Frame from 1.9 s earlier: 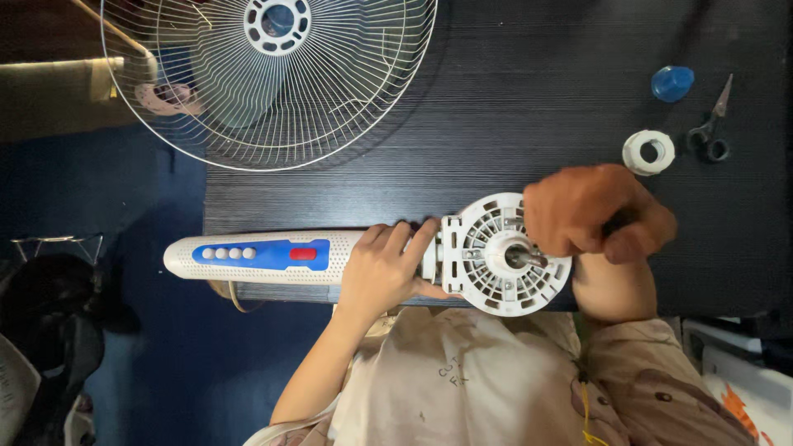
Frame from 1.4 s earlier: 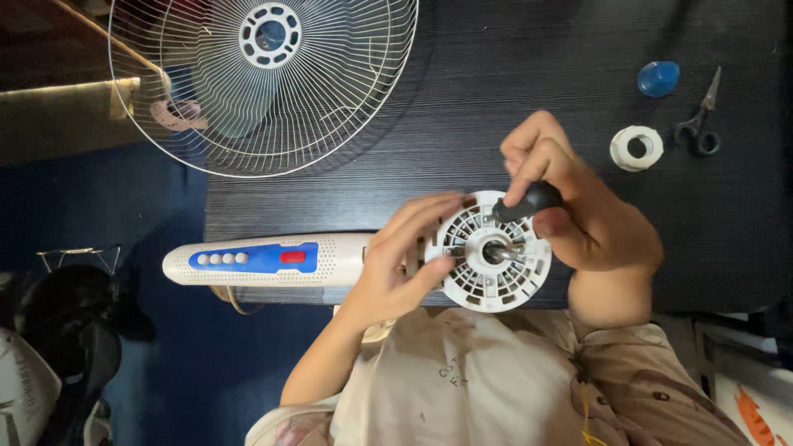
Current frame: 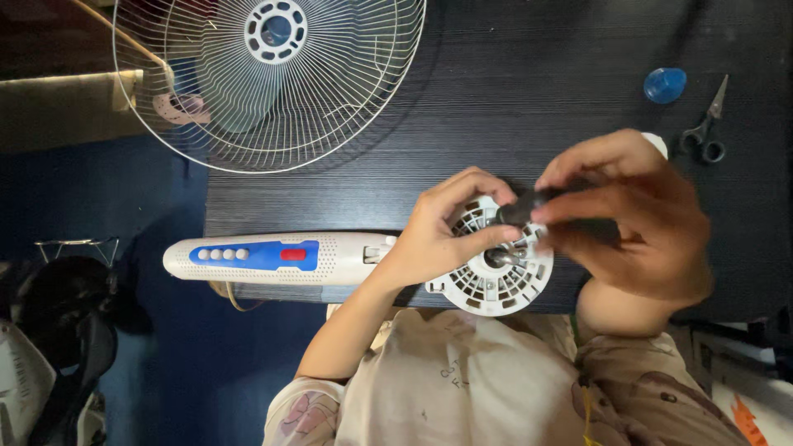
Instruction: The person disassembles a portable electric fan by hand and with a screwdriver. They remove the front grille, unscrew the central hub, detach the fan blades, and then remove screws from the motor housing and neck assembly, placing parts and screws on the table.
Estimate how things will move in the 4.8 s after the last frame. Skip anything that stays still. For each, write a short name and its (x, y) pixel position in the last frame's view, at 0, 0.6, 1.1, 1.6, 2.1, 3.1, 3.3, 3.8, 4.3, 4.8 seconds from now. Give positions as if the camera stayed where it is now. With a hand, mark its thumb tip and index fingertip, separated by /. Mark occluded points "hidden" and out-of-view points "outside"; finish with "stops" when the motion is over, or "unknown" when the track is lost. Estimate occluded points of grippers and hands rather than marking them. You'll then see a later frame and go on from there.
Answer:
black-handled screwdriver: (527, 208) (534, 213) (527, 218) (517, 213) (524, 206) (465, 210) (460, 203) (453, 191) (430, 191) (522, 301)
small silver screw: hidden hidden hidden hidden hidden hidden hidden (613, 97) (643, 123) (643, 123)
left hand: (510, 230)/(515, 202) (510, 240)/(515, 210) (504, 237)/(517, 206) (503, 233)/(510, 204) (501, 231)/(509, 197) (496, 229)/(471, 198) (491, 223)/(465, 189) (489, 222)/(465, 189) (458, 219)/(441, 184) (519, 290)/(533, 266)
right hand: (541, 231)/(549, 202) (547, 240)/(545, 219) (530, 242)/(536, 213) (535, 259)/(530, 232) (530, 248)/(526, 223) (503, 226)/(497, 208) (496, 234)/(489, 207) (609, 101)/(613, 96) (673, 97)/(680, 91) (555, 321)/(525, 235)

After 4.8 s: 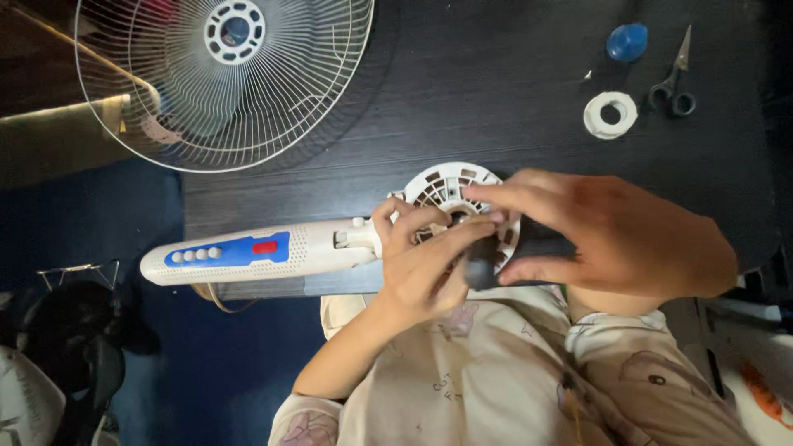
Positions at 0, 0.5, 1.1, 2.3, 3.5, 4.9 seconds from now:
black-handled screwdriver: (481, 263) (536, 216) (535, 212) (532, 221) (532, 250) (513, 246)
left hand: (478, 254)/(485, 226) (507, 260)/(504, 182) (482, 263)/(520, 180) (479, 255)/(523, 192) (497, 244)/(509, 213) (492, 251)/(505, 223)
right hand: (517, 279)/(474, 197) (533, 249)/(527, 204) (539, 238)/(526, 199) (533, 251)/(534, 199) (517, 275)/(493, 241) (510, 277)/(496, 246)

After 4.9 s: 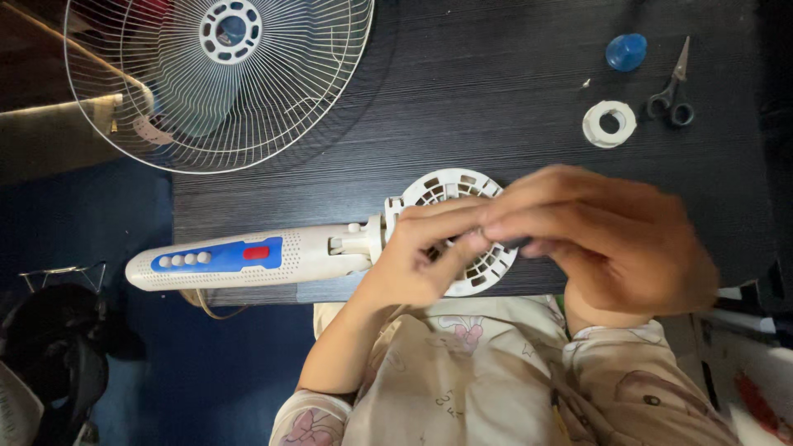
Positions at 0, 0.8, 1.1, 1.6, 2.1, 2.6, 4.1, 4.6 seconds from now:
black-handled screwdriver: (511, 238) (507, 235) (513, 218) (519, 221) (443, 229) (382, 154) (372, 169) (338, 194)
small silver screw: hidden hidden hidden hidden hidden (495, 224) (606, 71) (608, 84)
left hand: (490, 245)/(503, 218) (494, 250)/(503, 210) (493, 241)/(502, 204) (492, 243)/(498, 203) (464, 230)/(458, 199) (397, 173)/(388, 138) (389, 187)/(378, 153) (352, 209)/(344, 173)
right hand: (509, 266)/(495, 233) (505, 277)/(502, 228) (525, 256)/(505, 229) (522, 258)/(519, 236) (545, 225)/(538, 208) (524, 227)/(490, 222) (606, 83)/(613, 72) (638, 68)/(639, 63)

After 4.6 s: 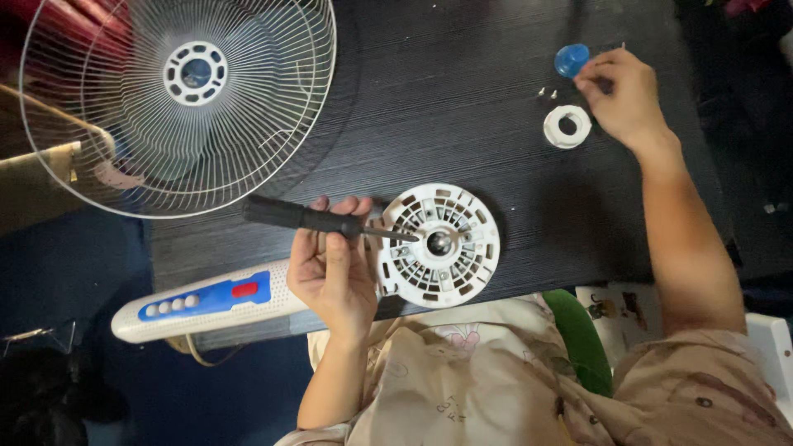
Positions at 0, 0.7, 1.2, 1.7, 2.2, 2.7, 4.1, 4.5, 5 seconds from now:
black-handled screwdriver: (320, 221) (363, 236) (410, 262) (420, 275) (495, 257) (493, 260) (501, 269) (471, 273) (484, 289)
left hand: (335, 234)/(323, 200) (380, 246)/(378, 220) (422, 276)/(425, 247) (431, 288)/(432, 263) (470, 288)/(475, 254) (467, 280)/(466, 241) (479, 287)/(472, 253) (472, 294)/(460, 258) (480, 307)/(475, 273)
right hand: (578, 81)/(578, 78) (541, 191)/(536, 183) (540, 225)/(540, 218) (521, 243)/(519, 237) (522, 261)/(529, 240) (478, 276)/(480, 246) (506, 286)/(492, 281) (485, 282)/(485, 269) (485, 332)/(487, 304)

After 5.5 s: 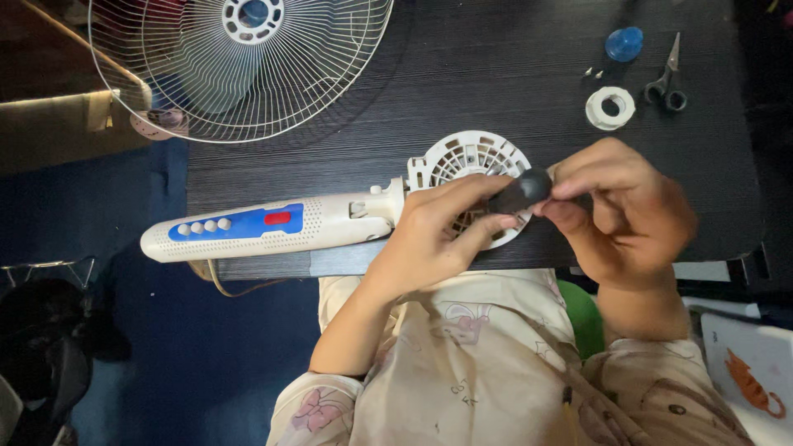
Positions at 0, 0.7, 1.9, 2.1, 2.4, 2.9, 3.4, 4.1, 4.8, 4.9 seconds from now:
black-handled screwdriver: (520, 193) (356, 178) (352, 180) (355, 179) (357, 178) (352, 196) (370, 203) (415, 169) (466, 158) (468, 172)
small silver screw: hidden hidden (487, 203) (485, 196) (487, 197) (585, 96) (584, 66) stops
left hand: (510, 227)/(511, 184) (388, 192)/(370, 168) (383, 192)/(366, 173) (385, 192)/(369, 170) (386, 190)/(371, 169) (385, 198)/(365, 181) (405, 207)/(385, 186) (436, 187)/(433, 177) (463, 197)/(463, 159) (457, 203)/(456, 164)
right hand: (544, 198)/(561, 182) (488, 227)/(498, 221) (481, 230)/(491, 216) (484, 232)/(484, 214) (483, 229)/(490, 218) (592, 113)/(592, 105) (603, 68)/(606, 60) (570, 98)/(566, 90) (466, 181)/(481, 125) (456, 188)/(467, 127)

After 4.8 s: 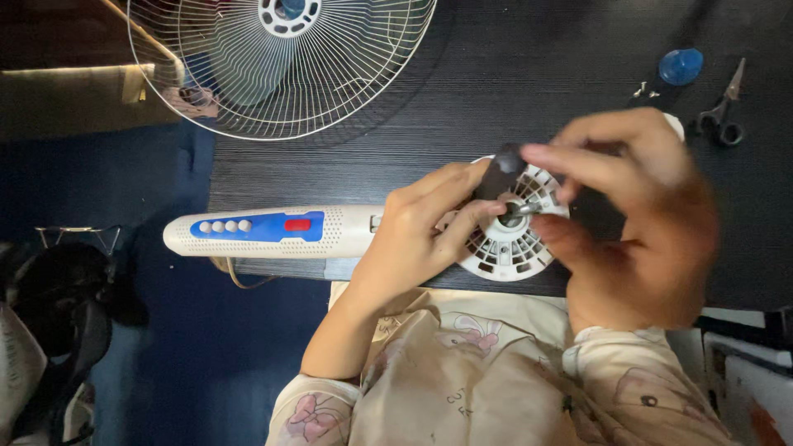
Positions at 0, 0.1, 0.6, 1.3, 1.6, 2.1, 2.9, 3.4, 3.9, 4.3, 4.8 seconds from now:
black-handled screwdriver: (499, 175) (501, 194) (506, 196) (497, 207) (494, 205) (499, 221) (509, 212) (502, 207) (503, 204) (500, 215) (507, 212)
left hand: (491, 214)/(496, 175) (484, 220)/(488, 180) (490, 231)/(491, 194) (485, 225)/(493, 191) (489, 233)/(508, 200) (496, 247)/(500, 204) (502, 237)/(514, 211) (505, 241)/(511, 201) (517, 246)/(512, 199) (427, 208)/(433, 232) (434, 217)/(449, 233)
right hand: (502, 210)/(525, 152) (489, 215)/(509, 152) (497, 212)/(500, 182) (514, 217)/(496, 196) (526, 231)/(504, 205) (539, 277)/(517, 228) (555, 255)/(538, 228) (550, 221)/(537, 207) (517, 223)/(519, 197) (515, 253)/(510, 226) (524, 239)/(507, 228)

